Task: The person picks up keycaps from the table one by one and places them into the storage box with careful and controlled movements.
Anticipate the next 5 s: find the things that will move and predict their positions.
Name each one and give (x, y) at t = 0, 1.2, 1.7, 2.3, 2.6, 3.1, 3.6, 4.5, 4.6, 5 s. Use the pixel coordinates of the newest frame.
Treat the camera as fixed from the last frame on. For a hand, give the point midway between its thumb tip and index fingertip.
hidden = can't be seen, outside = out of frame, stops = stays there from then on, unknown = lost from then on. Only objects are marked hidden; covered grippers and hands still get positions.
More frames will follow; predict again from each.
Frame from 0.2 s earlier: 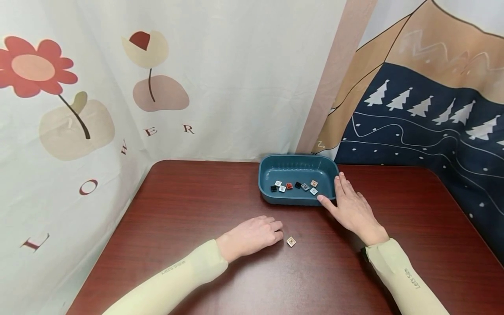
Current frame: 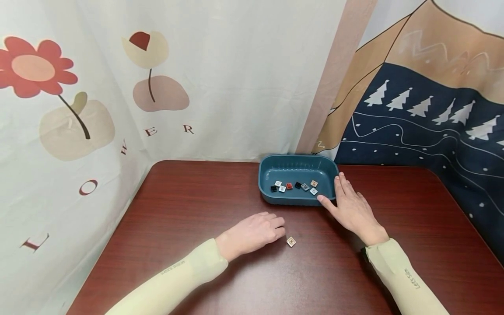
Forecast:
left hand: (269, 233) (279, 181) (289, 179) (294, 184) (296, 187) (296, 187) (300, 183) (308, 213) (306, 218) (301, 238)

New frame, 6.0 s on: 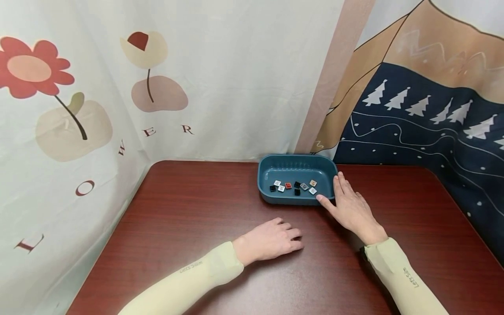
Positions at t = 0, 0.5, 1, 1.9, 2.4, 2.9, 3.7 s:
left hand: (290, 247) (284, 245) (281, 241) (287, 205) (292, 188) (291, 184) (290, 189)

